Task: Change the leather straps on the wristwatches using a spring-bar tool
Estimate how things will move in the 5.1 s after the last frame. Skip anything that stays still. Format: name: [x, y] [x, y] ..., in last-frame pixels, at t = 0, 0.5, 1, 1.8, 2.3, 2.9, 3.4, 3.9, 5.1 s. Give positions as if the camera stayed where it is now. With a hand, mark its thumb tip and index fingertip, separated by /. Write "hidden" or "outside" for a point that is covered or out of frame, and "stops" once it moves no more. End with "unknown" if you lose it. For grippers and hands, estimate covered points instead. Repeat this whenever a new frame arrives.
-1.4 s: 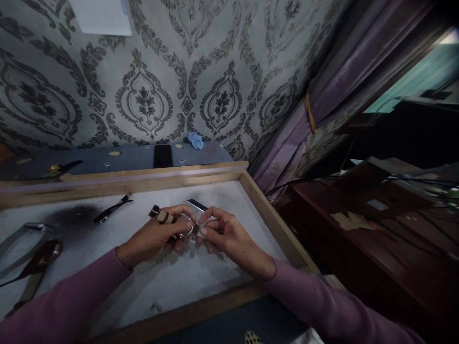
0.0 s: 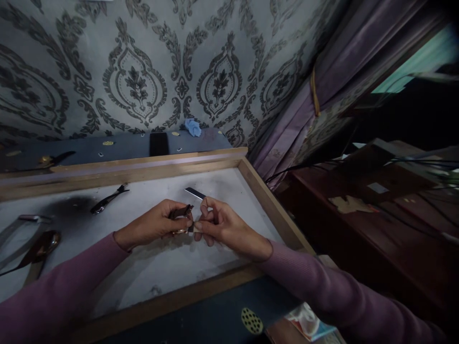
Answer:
round wristwatch with buckle strap: [181, 228] [178, 217] [170, 213] [168, 211] [166, 209] [166, 208] [166, 211] [168, 212] [172, 215]
brown leather strap with beige lining: [199, 227] [204, 217] [196, 207] [189, 205] [188, 202] [187, 203] [194, 202] [198, 203] [191, 212]
silver spring-bar tool: hidden [199, 225] [202, 225] [208, 225] [201, 218] [199, 216] [190, 218] [190, 217] hidden
left hand: [196, 222]/[190, 228] [192, 213]/[184, 216] [185, 207]/[176, 207] [183, 204]/[174, 208] [182, 202]/[174, 206] [181, 204]/[172, 206] [180, 203]/[173, 206] [181, 205]/[174, 207] [185, 207]/[181, 214]
right hand: [191, 225]/[205, 215] [213, 198]/[212, 200] [201, 232]/[201, 228] [207, 222]/[193, 205] [199, 218]/[189, 198] [193, 218]/[191, 208] [195, 222]/[188, 223] [202, 220]/[196, 229] [190, 206]/[193, 216]

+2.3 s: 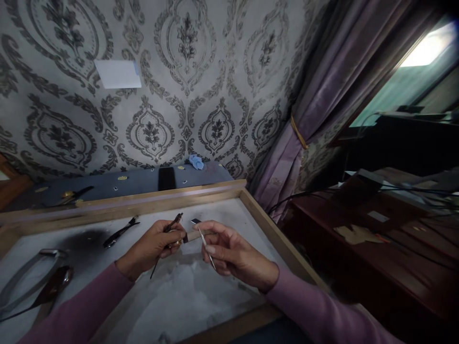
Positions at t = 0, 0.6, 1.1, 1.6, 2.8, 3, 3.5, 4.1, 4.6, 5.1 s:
round wristwatch with buckle strap: [176, 241] [176, 240] [176, 243] [177, 244] [181, 247] [182, 247] [183, 248] [177, 243] stops
brown leather strap with beige lining: [195, 234] [195, 236] [201, 234] [204, 235] [198, 244] [199, 244] [199, 246] [199, 237] stops
silver spring-bar tool: [208, 250] [205, 248] [197, 250] [197, 249] hidden hidden hidden [196, 250] stops
left hand: [190, 234]/[182, 238] [189, 236]/[181, 238] [189, 235]/[181, 238] [189, 237]/[183, 239] [193, 239]/[189, 246] [194, 240]/[189, 247] [195, 241]/[188, 247] [192, 235]/[183, 239] stops
right hand: [206, 249]/[196, 230] [201, 250]/[198, 240] [203, 254]/[195, 256] [209, 252]/[203, 263] [197, 238]/[200, 248] [197, 238]/[200, 247] [196, 240]/[200, 248] [200, 250]/[197, 259] [198, 251]/[199, 264] [198, 250]/[201, 263]

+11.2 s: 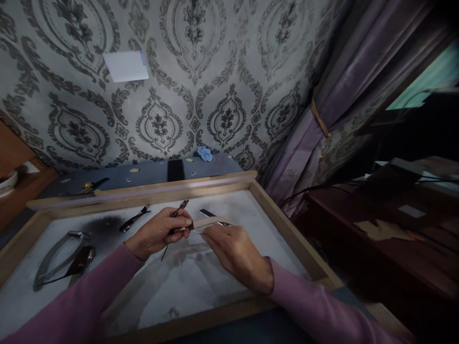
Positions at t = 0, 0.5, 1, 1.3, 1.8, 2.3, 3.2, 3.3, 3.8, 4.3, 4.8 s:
brown leather strap with beige lining: [209, 221] [209, 222] [209, 222] [209, 222] [207, 221] [205, 226] [204, 227] [204, 228] [202, 230] stops
left hand: [195, 222]/[189, 224] [196, 222]/[189, 226] [196, 223]/[190, 227] [196, 223]/[190, 227] [197, 224]/[191, 227] [198, 226]/[190, 229] [199, 229]/[193, 231] stops

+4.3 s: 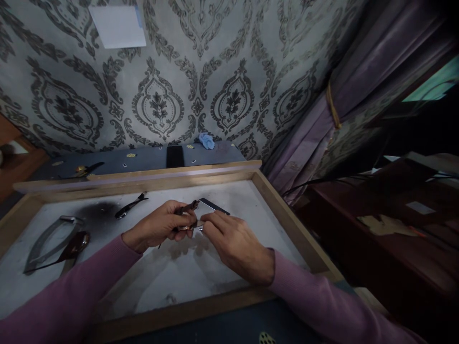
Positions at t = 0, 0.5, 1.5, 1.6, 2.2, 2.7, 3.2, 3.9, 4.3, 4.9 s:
brown leather strap with beige lining: [202, 222] [202, 222] [209, 235] [203, 234] [200, 231] [200, 228] [199, 226] [199, 225] stops
left hand: [197, 221]/[193, 223] [198, 221]/[192, 224] [196, 227]/[190, 234] [195, 228]/[189, 234] [197, 220]/[191, 230] [195, 216]/[195, 216] [195, 216]/[194, 213] [194, 219]/[194, 213] [192, 218]/[193, 211] [192, 208]/[194, 210]
right hand: [208, 228]/[204, 237] [208, 229]/[204, 236] [197, 216]/[198, 232] [192, 222]/[198, 238] [190, 229]/[199, 235] [191, 225]/[195, 233] [193, 222]/[195, 230] [194, 221]/[198, 228] [196, 219]/[199, 226] [196, 218]/[201, 226]

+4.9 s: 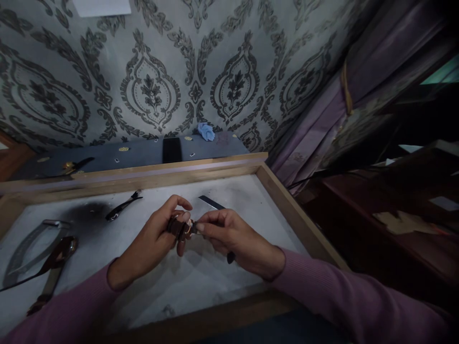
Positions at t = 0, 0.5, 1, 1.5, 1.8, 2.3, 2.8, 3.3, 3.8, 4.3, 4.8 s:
brown leather strap with beige lining: [199, 229] [199, 230] [199, 230] [198, 231] [199, 233] [199, 232] [204, 228] [207, 221] stops
left hand: [190, 211]/[191, 213] [189, 211]/[192, 213] [189, 212]/[192, 214] [189, 210]/[190, 213] [186, 212]/[188, 212] [193, 213]/[191, 216] [194, 233]/[196, 227] [193, 212]/[189, 222] [193, 217]/[191, 219] [195, 218]/[192, 224] [194, 220]/[194, 227]
right hand: [194, 225]/[200, 233] [194, 224]/[197, 233] [193, 225]/[194, 235] [193, 227]/[191, 236] [191, 231]/[193, 241] [191, 229]/[196, 240] [199, 225]/[200, 233] [203, 217]/[200, 219] [204, 215]/[200, 217] [203, 215]/[204, 220] [206, 214]/[203, 215]

